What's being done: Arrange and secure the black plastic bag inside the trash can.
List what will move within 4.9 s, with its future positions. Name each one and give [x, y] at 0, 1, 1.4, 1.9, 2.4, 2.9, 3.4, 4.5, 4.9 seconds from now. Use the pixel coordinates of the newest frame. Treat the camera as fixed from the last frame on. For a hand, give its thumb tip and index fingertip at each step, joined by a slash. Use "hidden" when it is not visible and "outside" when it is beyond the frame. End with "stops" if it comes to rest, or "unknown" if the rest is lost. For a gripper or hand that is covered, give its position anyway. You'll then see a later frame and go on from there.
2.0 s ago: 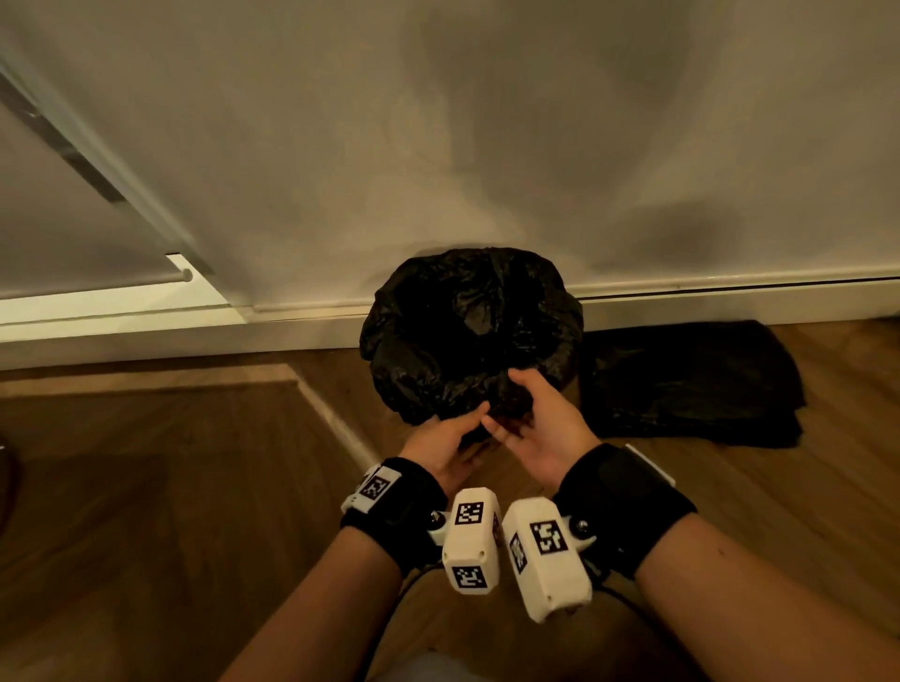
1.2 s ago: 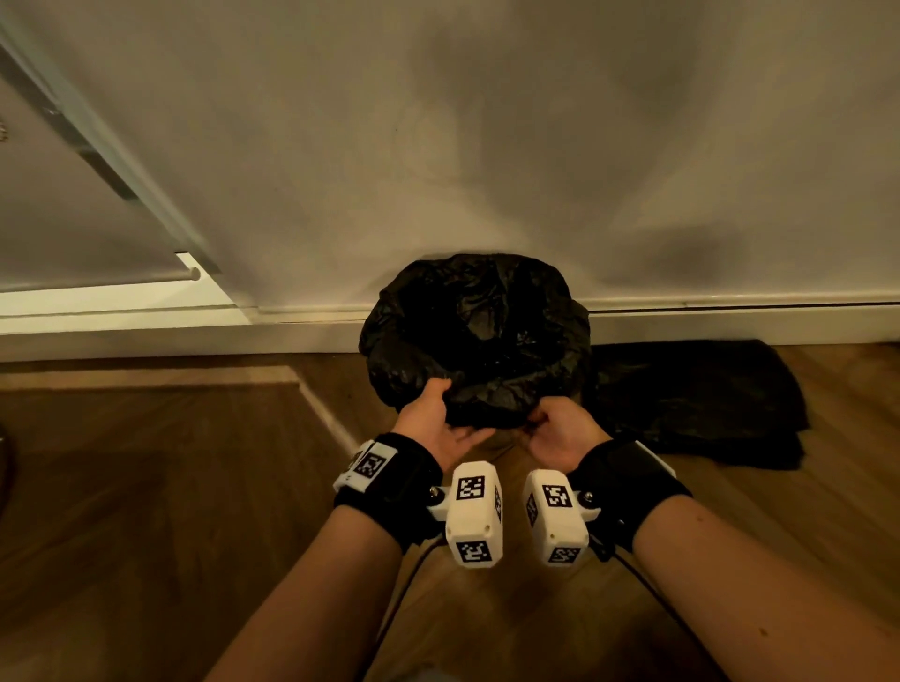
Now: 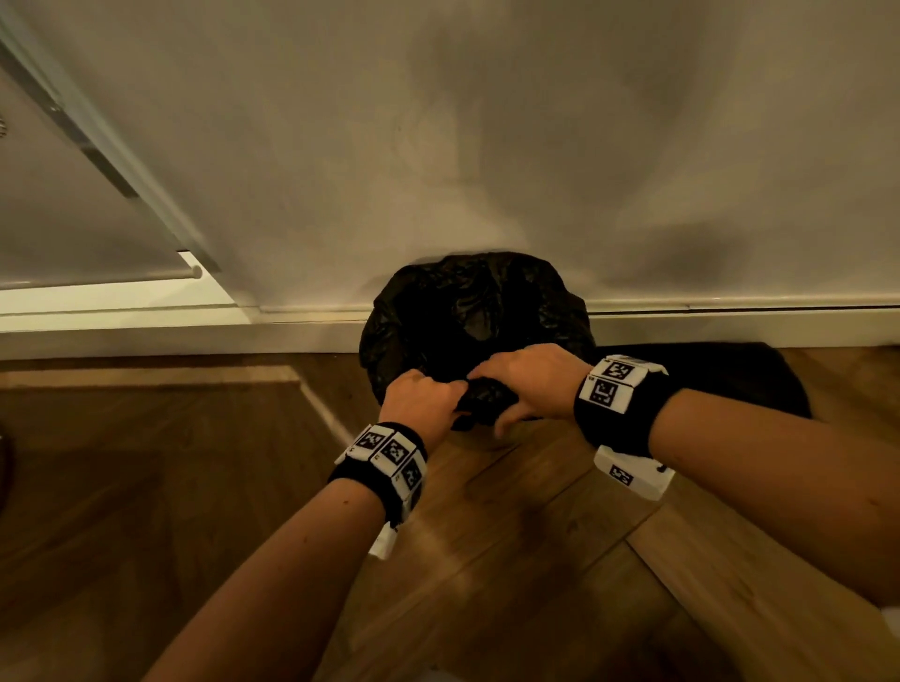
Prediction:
trash can lined with black plastic bag: [477, 337] [479, 353] [489, 380] [477, 377] [480, 403] [492, 426] [494, 458] [486, 450] [488, 499]
left hand: [465, 403]/[456, 390] [431, 410]/[449, 393] [422, 417]/[447, 420] [461, 446]/[474, 433] [430, 455]/[457, 448] [439, 390]/[395, 341] [341, 422]/[354, 427] [415, 384]/[410, 381] [396, 404]/[412, 428]
right hand: [491, 424]/[477, 386] [530, 415]/[524, 409] [527, 469]/[511, 431] [510, 458]/[508, 429] [522, 454]/[542, 414] [561, 362]/[537, 312] [613, 355]/[612, 371] [533, 364]/[530, 384] [525, 418]/[512, 407]

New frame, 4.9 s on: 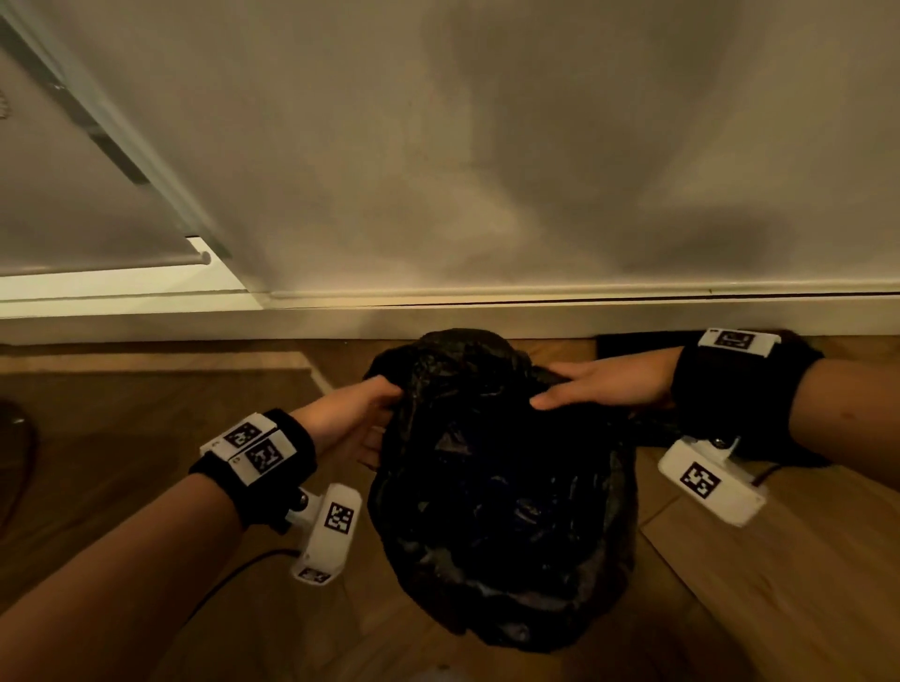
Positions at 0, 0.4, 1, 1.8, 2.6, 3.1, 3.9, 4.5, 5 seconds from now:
trash can lined with black plastic bag: [499, 488] [506, 482] [507, 499] [521, 505] [528, 532] [504, 507] [514, 476] [520, 452] [512, 444]
left hand: [405, 390]/[422, 416] [440, 351]/[430, 364] [434, 371]/[422, 349] [440, 377]/[441, 405] [439, 444]/[459, 407] [425, 420]/[438, 401] [425, 412]/[422, 385] [440, 385]/[423, 377] [397, 393]/[407, 406]
right hand: [538, 406]/[524, 395] [464, 335]/[467, 348] [451, 351]/[463, 372] [449, 343]/[435, 333] [515, 410]/[505, 402] [492, 382]/[469, 361] [461, 418]/[463, 411] [582, 376]/[586, 374] [590, 364]/[588, 368]

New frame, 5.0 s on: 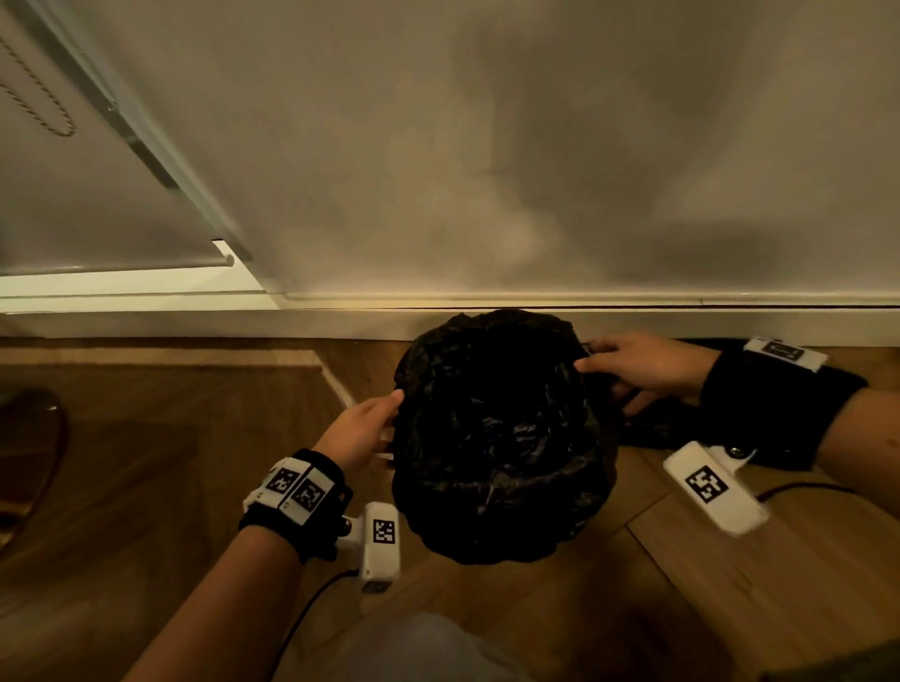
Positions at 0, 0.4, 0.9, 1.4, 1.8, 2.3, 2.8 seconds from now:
trash can lined with black plastic bag: [503, 436] [497, 433] [369, 372] [36, 293] [106, 323] [160, 348] [161, 344]
left hand: [400, 387]/[409, 399] [418, 417]/[418, 403] [269, 387]/[264, 365] outside [18, 330]/[44, 318] [93, 357]/[113, 345] [107, 344]/[115, 345]
right hand: [576, 365]/[576, 369] [575, 384]/[580, 393] [456, 309]/[459, 320] [176, 208]/[202, 221] [195, 287]/[214, 292] [221, 321]/[235, 323] [213, 318]/[240, 318]

